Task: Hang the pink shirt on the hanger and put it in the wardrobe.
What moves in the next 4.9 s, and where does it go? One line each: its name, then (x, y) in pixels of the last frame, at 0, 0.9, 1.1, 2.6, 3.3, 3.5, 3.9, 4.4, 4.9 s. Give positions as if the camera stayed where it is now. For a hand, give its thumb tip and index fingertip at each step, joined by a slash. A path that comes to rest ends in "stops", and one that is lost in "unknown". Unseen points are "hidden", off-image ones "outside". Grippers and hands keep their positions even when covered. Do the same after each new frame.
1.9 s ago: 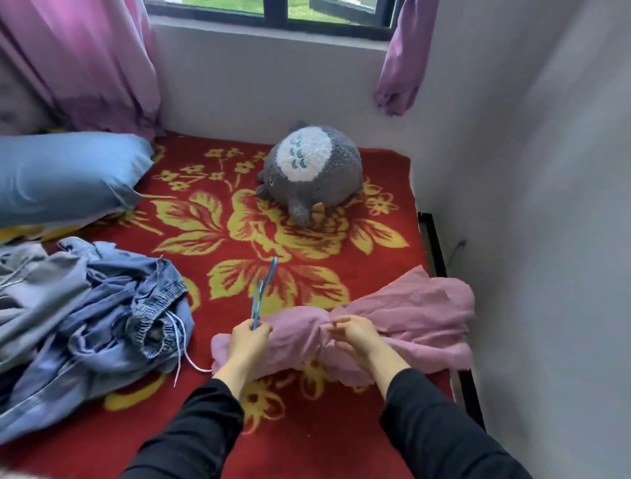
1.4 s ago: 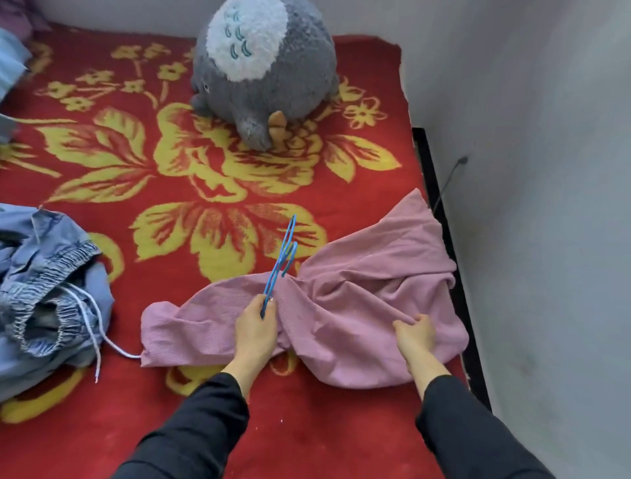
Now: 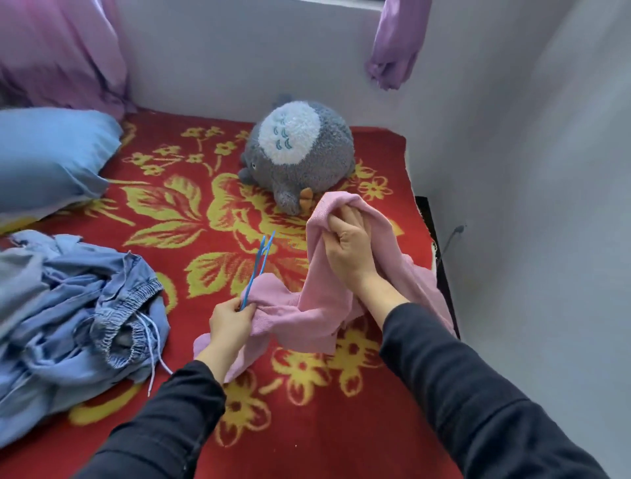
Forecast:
pink button-up shirt: (330, 286) (265, 301) (265, 301) (291, 297) (280, 326) (269, 340) (173, 320) (173, 368) (232, 355)
blue wire hanger: (257, 272) (264, 314) (308, 315) (374, 304) (396, 336) (391, 344) (364, 315) (342, 266) (349, 202)
left hand: (252, 305)/(256, 312) (257, 343)/(264, 335) (291, 347)/(300, 336) (285, 387)/(299, 387) (277, 417)/(276, 417) (261, 414)/(265, 408) (259, 263)/(253, 264) (238, 259)/(248, 228) (220, 309)/(231, 307)
right hand: (325, 230)/(314, 227) (262, 309)/(268, 314) (301, 302)/(301, 309) (342, 312)/(343, 296) (345, 328)/(350, 331) (340, 342)/(341, 345) (320, 322)/(310, 292) (297, 245)/(301, 256) (295, 169)/(290, 178)

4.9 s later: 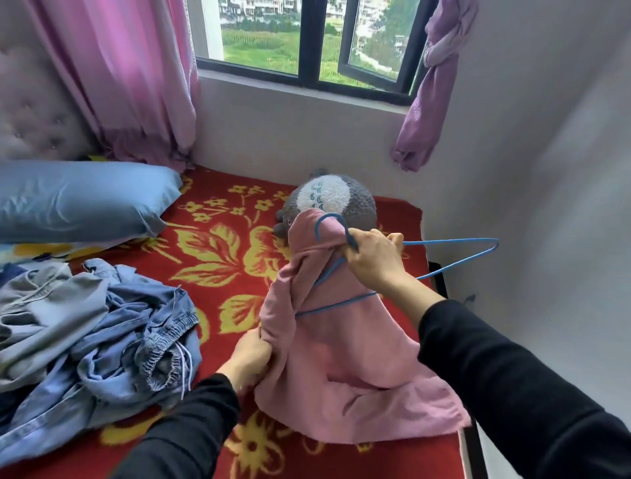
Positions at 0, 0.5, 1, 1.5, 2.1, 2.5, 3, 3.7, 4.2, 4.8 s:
pink button-up shirt: (335, 351) (325, 359) (345, 332) (334, 312) (364, 335) (368, 333) (344, 347) (342, 300) (345, 295) (347, 302)
blue wire hanger: (385, 267) (370, 319) (380, 306) (402, 274) (400, 275) (404, 274) (369, 307) (345, 212) (345, 208) (430, 239)
left hand: (266, 342)/(274, 342) (281, 224)/(292, 231) (240, 195)/(238, 199) (202, 253)/(200, 244) (328, 337)/(306, 342) (335, 309)/(334, 313) (314, 243)/(317, 244) (305, 317)/(293, 301) (319, 297)/(318, 293) (296, 245)/(308, 255)
right hand: (346, 239)/(343, 245) (349, 307)/(351, 294) (358, 291)/(359, 292) (367, 251)/(374, 252) (356, 250)/(364, 253) (356, 246)/(364, 249) (344, 312)/(343, 293) (355, 202)/(357, 209) (363, 202)/(361, 212) (434, 222)/(428, 231)

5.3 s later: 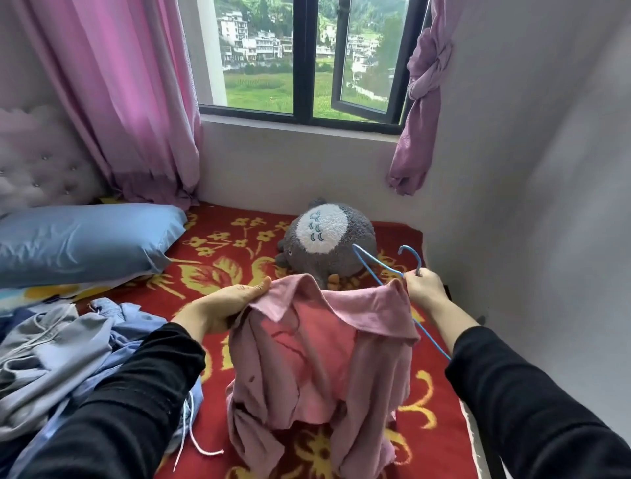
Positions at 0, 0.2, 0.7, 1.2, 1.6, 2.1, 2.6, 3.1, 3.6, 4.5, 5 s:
pink button-up shirt: (320, 365) (312, 370) (314, 378) (315, 381) (305, 384) (300, 376) (302, 368) (301, 366) (251, 344) outside hidden
blue wire hanger: (409, 291) (392, 301) (373, 340) (346, 341) (337, 338) (310, 334) (296, 309) (311, 307) (240, 242) outside hidden
left hand: (272, 282)/(277, 306) (266, 269)/(278, 287) (293, 275)/(306, 287) (305, 319)/(304, 309) (298, 309)/(310, 308) (251, 303)/(257, 309) (235, 291)/(231, 302) (249, 281)/(252, 278) (185, 252)/(171, 271) unknown
right hand: (407, 275)/(403, 279) (404, 279)/(396, 286) (375, 318)/(379, 335) (333, 323)/(336, 324) (327, 360)/(330, 351) (336, 340)/(352, 333) (414, 329)/(409, 321) (366, 294)/(354, 290) (318, 240)/(332, 211) outside unknown

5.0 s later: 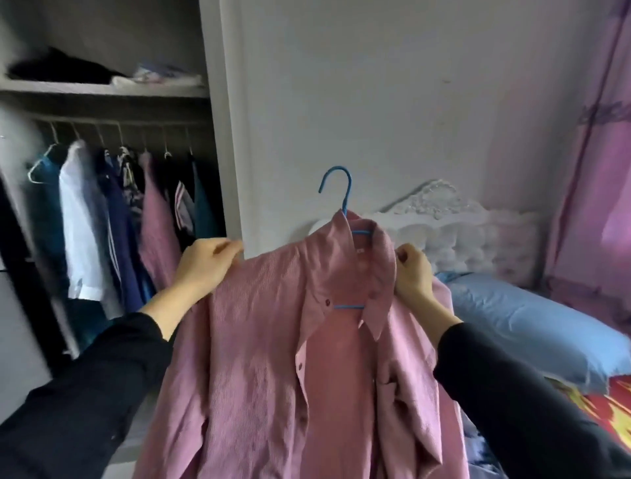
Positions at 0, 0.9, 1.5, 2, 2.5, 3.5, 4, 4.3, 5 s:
pink button-up shirt: (315, 360) (212, 294) (216, 267) (210, 257) (190, 236) (203, 250) (197, 200) (203, 186) (205, 194)
blue wire hanger: (347, 262) (202, 240) (203, 216) (196, 200) (181, 176) (188, 193) (185, 143) (189, 130) (188, 142)
black and teal sweatshirt: (202, 212) (202, 212) (202, 212) (189, 216) (177, 204) (186, 218) (170, 202) (180, 196) (177, 197)
left hand: (241, 238)/(247, 250) (178, 245)/(179, 252) (196, 202)/(208, 189) (177, 199)/(182, 192) (149, 198)/(157, 195) (157, 229)/(161, 226) (171, 171)/(175, 155) (182, 160)/(187, 149) (173, 158)/(176, 149)
right hand: (393, 256)/(398, 264) (215, 235)/(219, 235) (221, 217)/(225, 219) (215, 204)/(220, 208) (198, 177)/(200, 180) (209, 201)/(204, 197) (199, 144)/(201, 144) (203, 133)/(207, 135) (200, 146)/(204, 149)

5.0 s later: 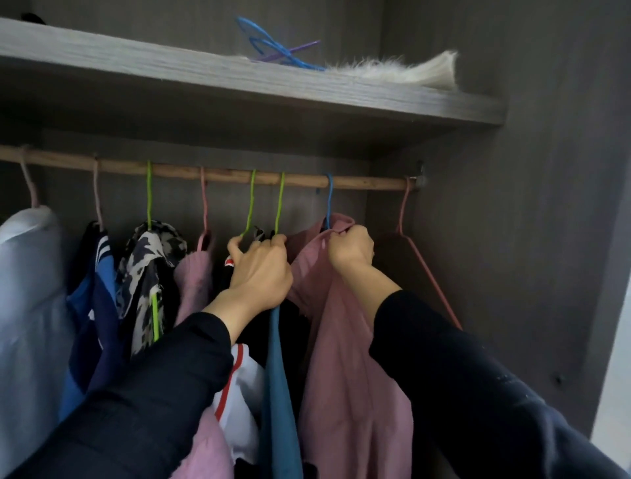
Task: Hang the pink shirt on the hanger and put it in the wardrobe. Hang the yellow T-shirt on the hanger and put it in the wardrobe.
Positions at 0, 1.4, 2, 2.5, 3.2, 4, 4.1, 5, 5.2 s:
pink wire hanger: (414, 259) (392, 263) outside hidden hidden hidden hidden hidden hidden
black and teal sweatshirt: (279, 365) (278, 393) outside stops
left hand: (277, 260)/(281, 238) (289, 273)/(287, 246) (410, 447)/(395, 370) unknown
right hand: (338, 233)/(339, 237) (384, 238)/(383, 232) (575, 470)/outside unknown

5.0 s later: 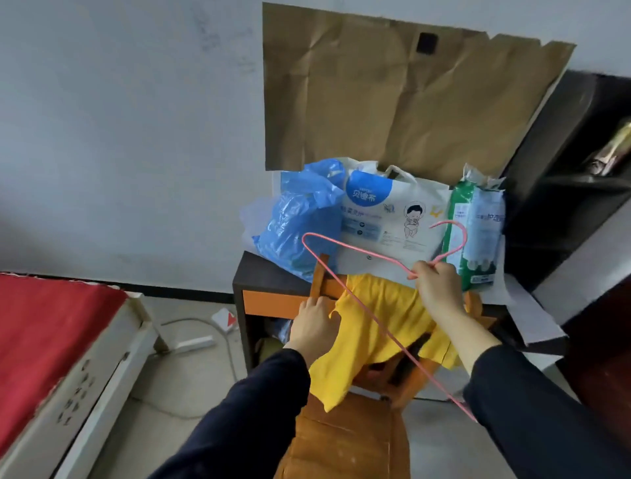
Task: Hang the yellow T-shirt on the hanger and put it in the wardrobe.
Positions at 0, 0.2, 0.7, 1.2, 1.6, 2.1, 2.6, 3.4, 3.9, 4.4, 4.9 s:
pink wire hanger: (394, 296) (427, 284) (430, 273) outside outside hidden outside hidden hidden hidden hidden
yellow T-shirt: (380, 321) (398, 321) (403, 323) outside hidden hidden hidden hidden hidden hidden hidden
left hand: (334, 311)/(327, 309) (377, 302)/(352, 287) (362, 312)/(369, 312) outside unknown
right hand: (416, 267)/(408, 278) (453, 258)/(443, 266) (451, 244)/(445, 252) (245, 461)/(272, 478) outside unknown

